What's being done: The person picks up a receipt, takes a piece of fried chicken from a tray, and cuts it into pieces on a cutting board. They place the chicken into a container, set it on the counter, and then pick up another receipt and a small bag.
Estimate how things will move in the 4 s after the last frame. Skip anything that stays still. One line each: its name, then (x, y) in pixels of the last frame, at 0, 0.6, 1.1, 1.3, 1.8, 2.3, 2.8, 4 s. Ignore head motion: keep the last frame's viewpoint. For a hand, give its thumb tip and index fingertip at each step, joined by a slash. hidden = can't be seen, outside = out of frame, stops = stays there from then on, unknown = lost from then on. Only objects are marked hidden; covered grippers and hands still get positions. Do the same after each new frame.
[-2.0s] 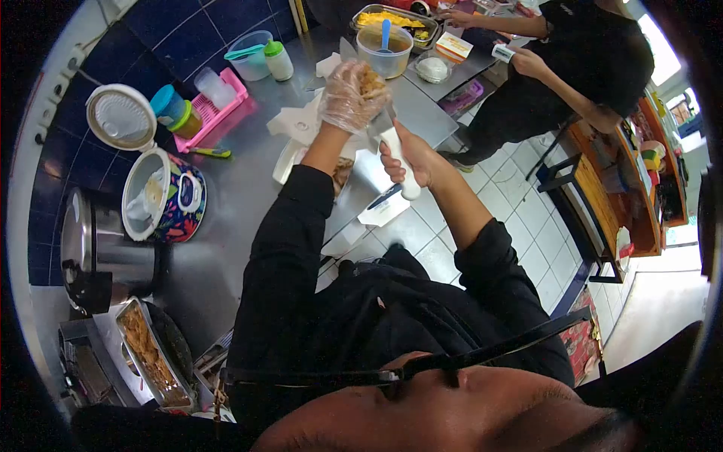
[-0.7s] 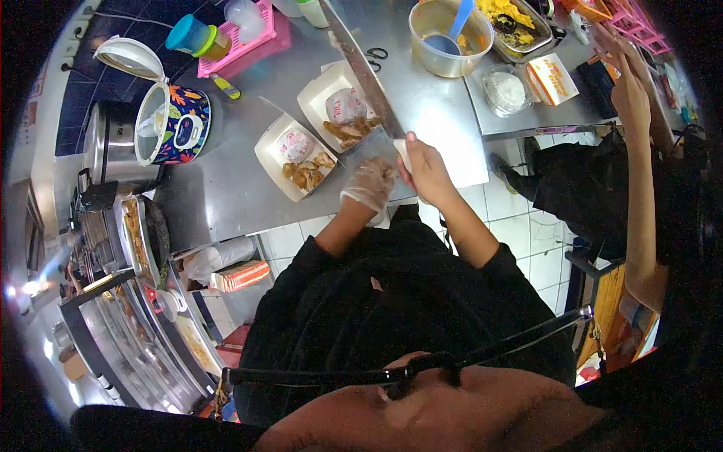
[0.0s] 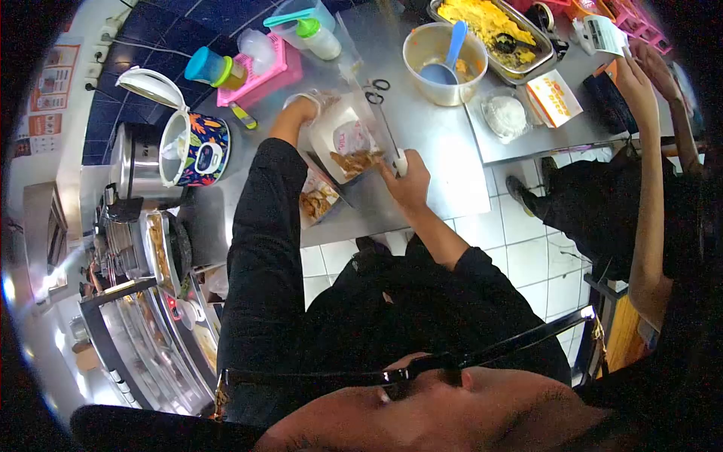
large knife with white handle: (378, 115) (352, 108) (395, 74) (438, 84) (292, 141) (198, 331) (212, 354) hidden
takeaway box with printed rice packet: (348, 141) (347, 142) (381, 134) (378, 130) hidden hidden hidden hidden
takeaway box with printed rice packet: (319, 195) (319, 195) (319, 195) (307, 183) (339, 151) hidden hidden hidden
chopped fried chicken portion: (356, 162) (357, 161) (397, 155) (405, 156) hidden hidden hidden hidden
white paper receipt: hidden hidden hidden hidden hidden hidden (148, 422) (169, 409)
left hand: (340, 103)/(337, 101) (322, 101)/(323, 92) (323, 104)/(316, 102) (264, 140)/(255, 144) (306, 211)/(300, 194) (250, 361)/(248, 354) (243, 400)/(243, 399) (237, 406)/(237, 402)
right hand: (378, 160)/(398, 161) (390, 161)/(400, 151) (437, 132)/(449, 121) (443, 132)/(470, 121) (326, 166)/(342, 150) (216, 332)/(208, 326) (208, 346)/(204, 345) (169, 414)/(166, 414)

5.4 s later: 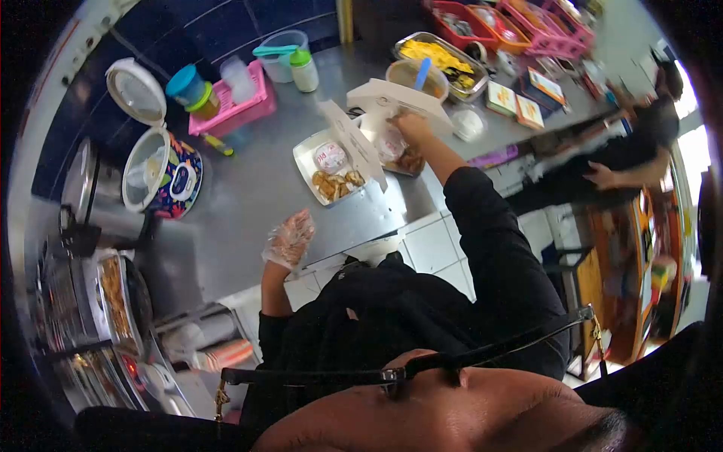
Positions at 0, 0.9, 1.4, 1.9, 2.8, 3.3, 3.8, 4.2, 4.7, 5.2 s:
left hand: (311, 230)/(305, 212) (289, 441)/(286, 440) outside outside outside outside outside outside outside outside
right hand: (399, 127)/(393, 123) (173, 352)/(160, 351) outside unknown

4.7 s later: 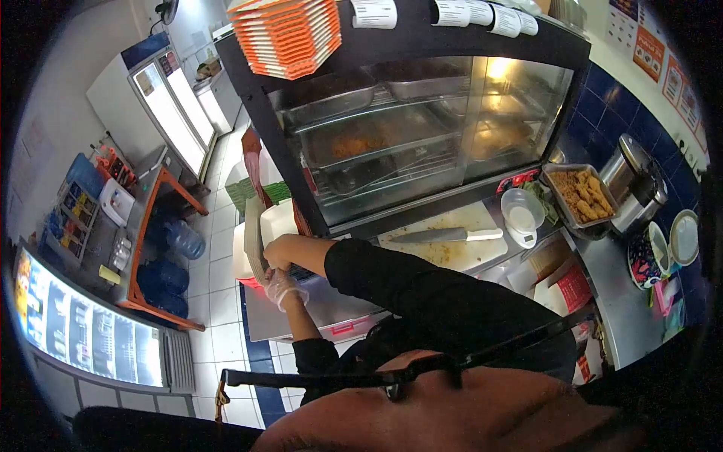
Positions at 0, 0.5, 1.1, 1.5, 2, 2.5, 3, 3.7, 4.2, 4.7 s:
blue and white takeaway box: (277, 229) (274, 229) (531, 283) (627, 280) hidden hidden hidden hidden (632, 254) (632, 254)
red cooler lid: (352, 328) (352, 328) (352, 328) (352, 328) (352, 328) (321, 319) (288, 315) (243, 307) hidden hidden
small white wrapped rice packet: hidden hidden hidden hidden hidden hidden hidden hidden (456, 351) (625, 263)
left hand: (284, 262)/(277, 265) (280, 270)/(272, 273) (302, 288)/(293, 288) (400, 321)/(385, 314) (365, 409)/(361, 411) (358, 423)/(359, 424) (349, 403)/(351, 404) (241, 336)/(245, 326) (283, 363)/(283, 360) (473, 282)/(482, 272)
right hand: (289, 270)/(282, 263) (274, 254)/(274, 251) (557, 333)/(565, 272) (616, 285)/(628, 280) (443, 327)/(439, 318) (339, 335)/(337, 330) (327, 352)/(323, 347) (327, 345)/(319, 335) (454, 358)/(454, 346) (634, 264)/(633, 261)

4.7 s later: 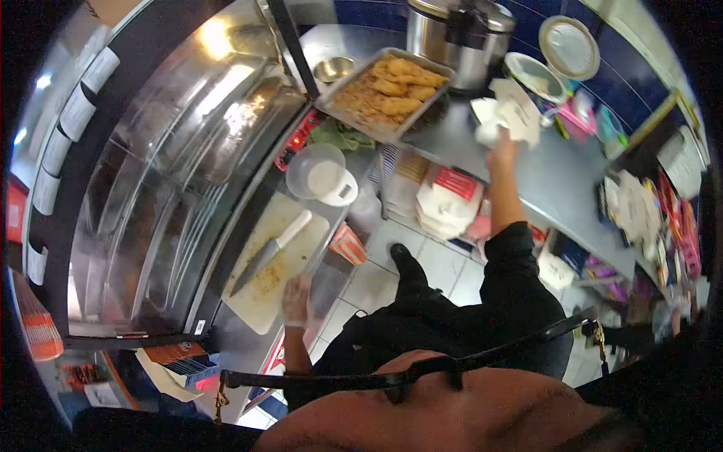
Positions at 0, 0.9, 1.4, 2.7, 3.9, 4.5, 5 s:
large knife with white handle: (270, 251) (270, 251) (270, 251) (284, 241) (282, 283) (271, 278) (266, 273)
small white wrapped rice packet: (489, 133) (487, 113) stops
piece of fried chicken: hidden (381, 94) (370, 83) (225, 283) stops
left hand: (305, 291)/(306, 277) (398, 88)/(384, 88) (376, 86)/(378, 81) (248, 313)/(242, 321) (254, 292)/(254, 291) (250, 286)/(248, 285) (236, 288)/(240, 282)
right hand: (504, 128)/(501, 123) (491, 115)/(497, 111) (485, 94)/(487, 91) (316, 240)/(313, 222) (275, 275)/(293, 267) (263, 267)/(283, 260) (261, 263)/(278, 254)

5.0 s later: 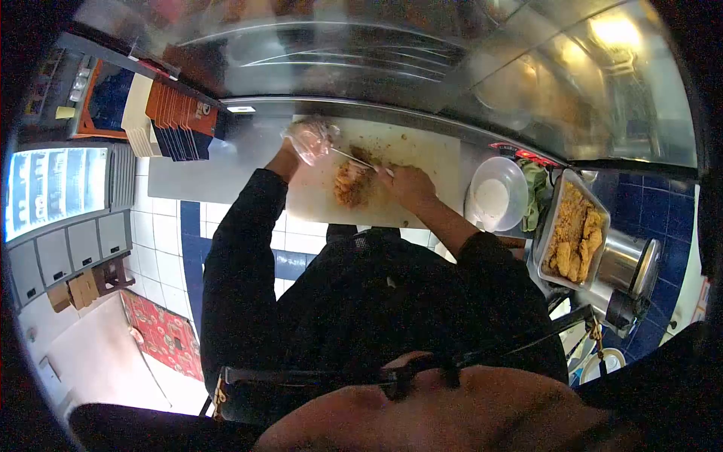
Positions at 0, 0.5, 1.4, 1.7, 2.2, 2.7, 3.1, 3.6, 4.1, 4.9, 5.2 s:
large knife with white handle: (359, 162) (353, 192) (371, 202) (406, 203) (359, 203) (373, 231) (464, 312) (534, 350) (541, 350) (353, 180) (374, 180)
piece of fried chicken: (354, 177) (354, 177) (354, 177) (349, 179) (360, 179) (389, 222) (499, 313) (557, 347) (544, 328) stops
left hand: (322, 131)/(330, 131) (299, 157)/(306, 169) (316, 221)/(316, 192) (344, 205)/(369, 154) (361, 203)/(357, 148) (387, 230)/(391, 187) (482, 319)/(519, 304) (544, 352)/(568, 336) (549, 338)/(557, 331) (349, 256)/(339, 237) (385, 175)/(385, 159)
right hand: (378, 168)/(393, 176) (369, 198)/(390, 201) (396, 218)/(402, 219) (428, 237)/(412, 262) (374, 217)/(357, 242) (390, 248)/(370, 271) (471, 331)/(447, 342) (535, 361)/(525, 355) (527, 367)/(516, 361) (402, 222)/(403, 208) (424, 273)/(429, 264)

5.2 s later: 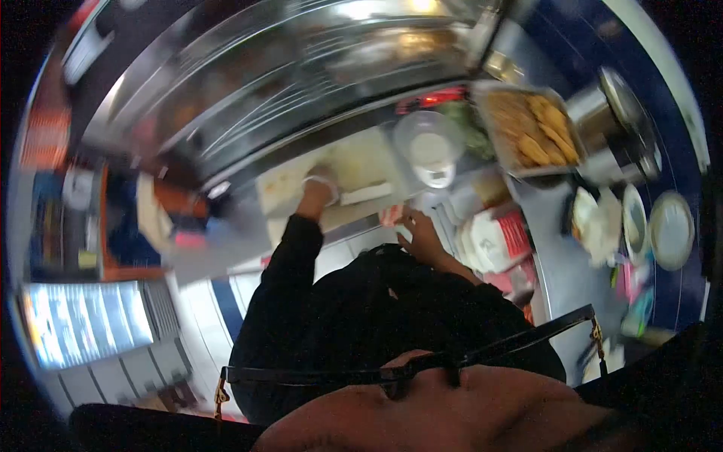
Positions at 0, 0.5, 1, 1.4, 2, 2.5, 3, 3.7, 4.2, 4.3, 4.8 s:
white paper receipt: hidden hidden hidden hidden (82, 252) (609, 230) (604, 222) hidden hidden hidden hidden
blue and white takeaway box: (595, 224) (595, 224) (595, 224) (595, 224) (595, 224) (595, 224) (594, 223) (582, 314) (603, 349) (610, 350) hidden
small white wrapped rice packet: (584, 210) (584, 210) (584, 210) hidden hidden hidden (592, 211) (580, 307) (609, 340) (614, 341) hidden
piece of fried chicken: (579, 230) (579, 230) (579, 230) (579, 230) (579, 230) (579, 230) (578, 224) (571, 326) (591, 348) (597, 353) hidden
left hand: (337, 184)/(332, 174) (561, 235)/(559, 226) (466, 232)/(477, 222) (283, 271)/(285, 255) (264, 277)/(262, 262) (428, 233)/(427, 212) (526, 268)/(524, 251) (565, 281)/(564, 271) (562, 285)/(563, 275) (556, 280)/(554, 268) (412, 285)/(405, 260)
right hand: (401, 234)/(399, 223) (510, 323)/(516, 319) (542, 270)/(545, 264) (237, 48)/(233, 38) (116, 209)/(115, 193) (600, 243)/(605, 234) (593, 221)/(602, 217) (575, 346)/(581, 339) (585, 364)/(591, 360) (589, 360)/(600, 353) (552, 183)/(569, 174)

